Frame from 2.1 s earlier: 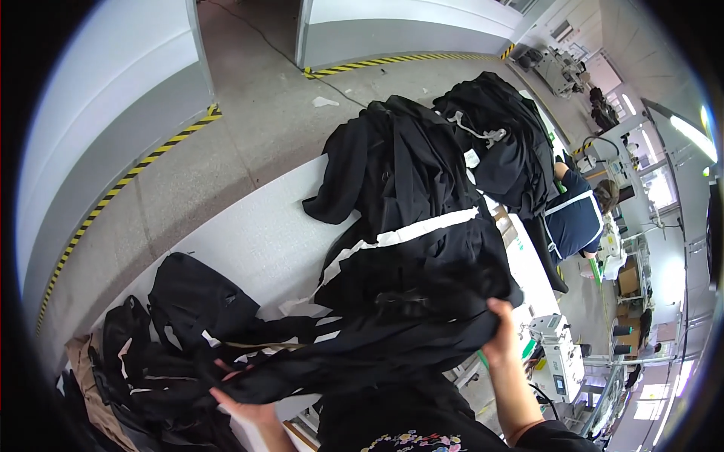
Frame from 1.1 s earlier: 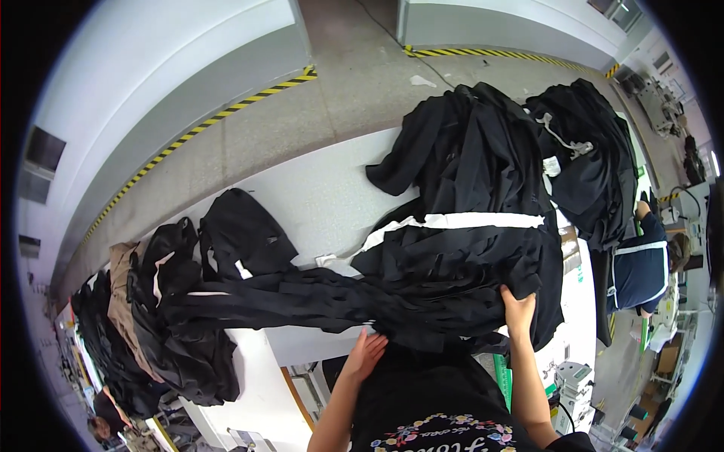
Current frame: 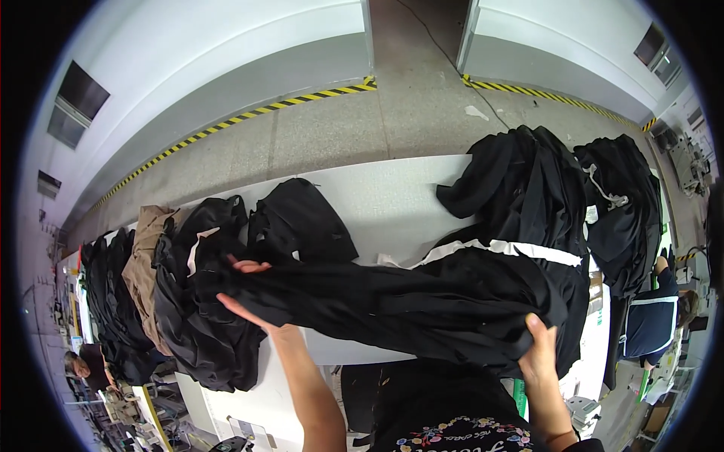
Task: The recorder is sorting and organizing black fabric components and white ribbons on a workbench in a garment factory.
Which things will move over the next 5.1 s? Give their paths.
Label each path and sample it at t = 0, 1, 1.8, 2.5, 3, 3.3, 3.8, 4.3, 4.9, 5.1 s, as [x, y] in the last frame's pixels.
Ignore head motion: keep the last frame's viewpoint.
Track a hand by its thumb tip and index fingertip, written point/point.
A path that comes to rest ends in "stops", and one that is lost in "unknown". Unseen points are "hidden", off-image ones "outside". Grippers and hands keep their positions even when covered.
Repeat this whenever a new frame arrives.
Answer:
bundle of black fabric strips: [379, 305] [320, 301] [308, 297] [308, 293] [294, 285] [287, 293] [291, 297] [287, 303] [347, 296] [362, 297]
short crumpled white strip: [525, 341] [525, 341] [525, 341] [525, 341] [525, 341] [525, 341] [525, 341] [525, 341] [525, 341] [470, 323]
left hand: [223, 295]/[233, 256] [292, 324]/[289, 307] [298, 336]/[295, 326] [273, 300]/[268, 294] [241, 283]/[247, 286] [225, 307]/[230, 309] [201, 388]/[213, 375] [196, 326]/[200, 320] [404, 326]/[408, 308] [453, 319]/[449, 285]
right hand: [528, 318]/[530, 288] [432, 305]/[442, 308] [309, 263]/[308, 249] [319, 268]/[319, 251] [312, 317]/[307, 308] [324, 321]/[320, 310] [334, 303]/[314, 296] [210, 247]/[199, 232] [491, 300]/[490, 295] [478, 329]/[477, 327]

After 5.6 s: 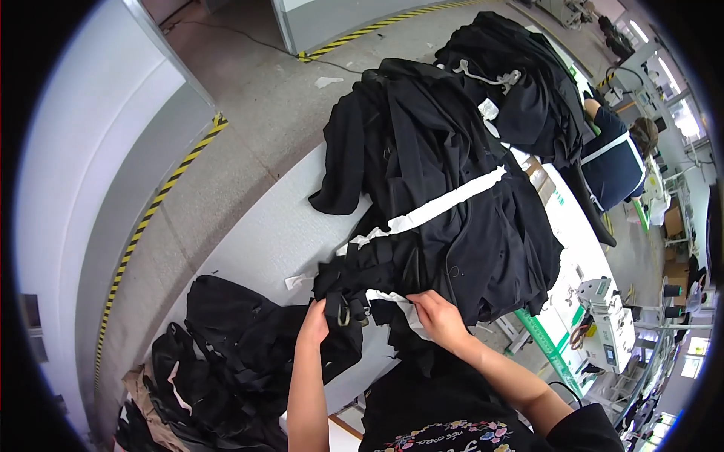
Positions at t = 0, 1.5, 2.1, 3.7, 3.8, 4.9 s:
bundle of black fabric strips: [334, 316] [321, 344] [322, 348] [290, 375] [290, 375] [273, 383]
short crumpled white strip: [405, 307] [409, 330] stops
left hand: [333, 297]/[343, 293] [337, 380]/[337, 375] [358, 371]/[348, 357] [297, 404]/[301, 393] [300, 405]/[302, 394] [273, 404]/[258, 400]
right hand: [420, 307]/[414, 298] [407, 279]/[401, 275] [421, 263]/[417, 262] [275, 370]/[271, 365] [272, 372]/[268, 367] [268, 370]/[261, 369]

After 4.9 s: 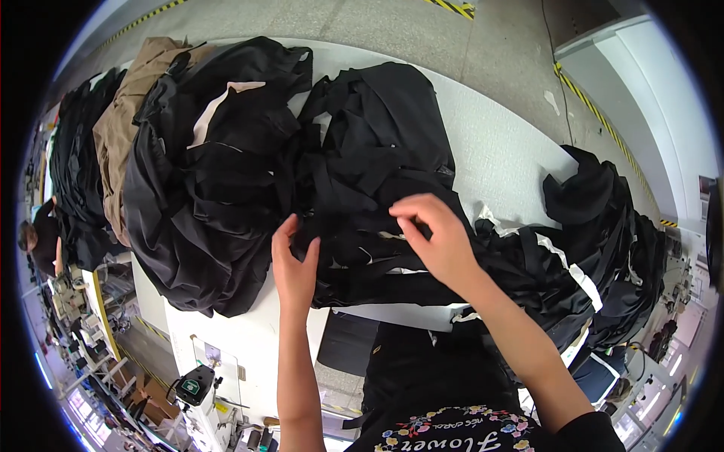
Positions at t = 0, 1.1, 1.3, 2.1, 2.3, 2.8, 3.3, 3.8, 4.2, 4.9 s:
bundle of black fabric strips: [368, 237] [376, 251] [374, 251] [373, 254] [371, 253] [380, 248] [385, 241] [381, 229] [388, 219] [385, 225]
pale pinkish-white ribbon: hidden hidden hidden hidden hidden [341, 304] [341, 304] [341, 304] [348, 317] [360, 342]
left hand: [311, 245]/[303, 223] [340, 301]/[347, 276] [333, 303]/[342, 287] [326, 245]/[329, 233] [349, 294]/[351, 287] [338, 266]/[340, 252] [335, 269]/[333, 251] [346, 242]/[354, 221] [360, 260]/[355, 254] [363, 336]/[357, 329]
right hand: [403, 227]/[398, 217] [402, 314]/[397, 307] [399, 317]/[392, 311] [394, 273]/[400, 260] [392, 279]/[400, 259] [404, 255]/[408, 242] [425, 236]/[427, 226] [386, 252]/[384, 220] [435, 197]/[430, 180] [458, 226]/[463, 205]

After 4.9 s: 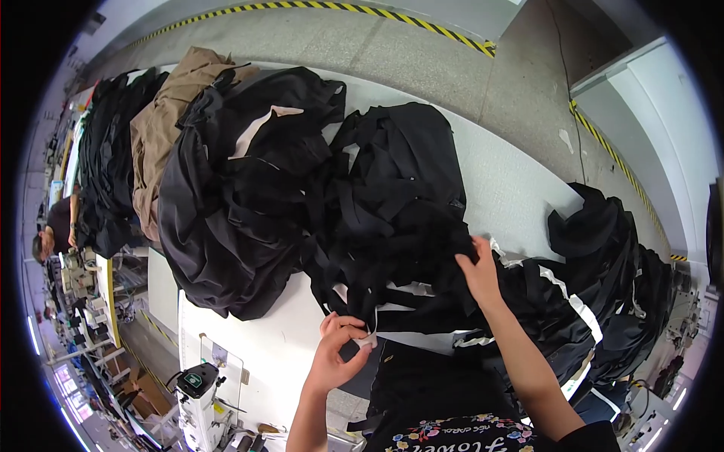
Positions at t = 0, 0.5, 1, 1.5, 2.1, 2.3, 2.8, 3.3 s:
pale pinkish-white ribbon: [366, 339] [384, 380] [363, 378] [456, 328] [470, 336] [481, 323] [466, 319] [427, 308]
left hand: [367, 348]/[363, 341] [365, 393]/[360, 386] [241, 371]/[237, 358] [285, 279]/[275, 280] [319, 291]/[311, 290] [335, 281]/[333, 269] [485, 334]/[505, 299] [465, 298]/[483, 283]
right hand: [462, 255]/[467, 236] [385, 382]/[384, 366] [442, 367]/[451, 354] [530, 336]/[529, 338] [537, 352]/[538, 353] [536, 341]/[542, 336] [503, 356]/[540, 346] [508, 353]/[542, 337]

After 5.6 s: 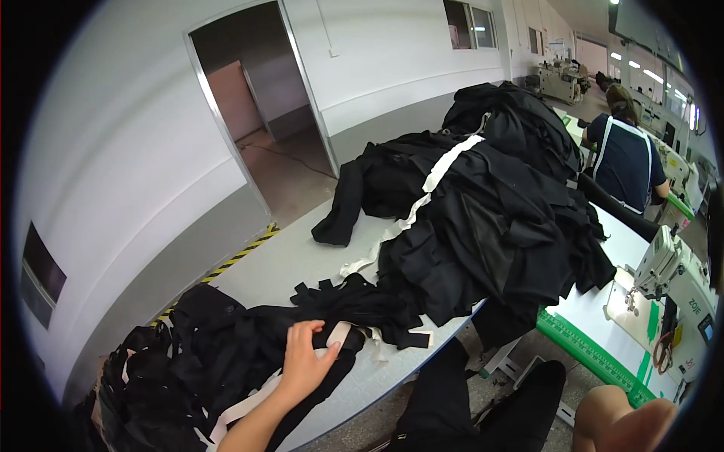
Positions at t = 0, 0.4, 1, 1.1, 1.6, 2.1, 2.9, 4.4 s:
bundle of black fabric strips: [277, 337] [273, 336] [282, 343] [282, 343] [283, 343] [293, 337] [295, 333] [319, 334]
pale pinkish-white ribbon: [258, 398] [325, 348] [325, 348] [325, 348] [325, 348] [325, 348] [325, 348] [334, 322]
left hand: [337, 348]/[320, 325] [337, 324]/[320, 295] [343, 346]/[342, 323] [344, 348]/[346, 325] [363, 350]/[360, 329] [363, 337]/[373, 326] [369, 316]/[373, 290] [359, 316]/[359, 306]

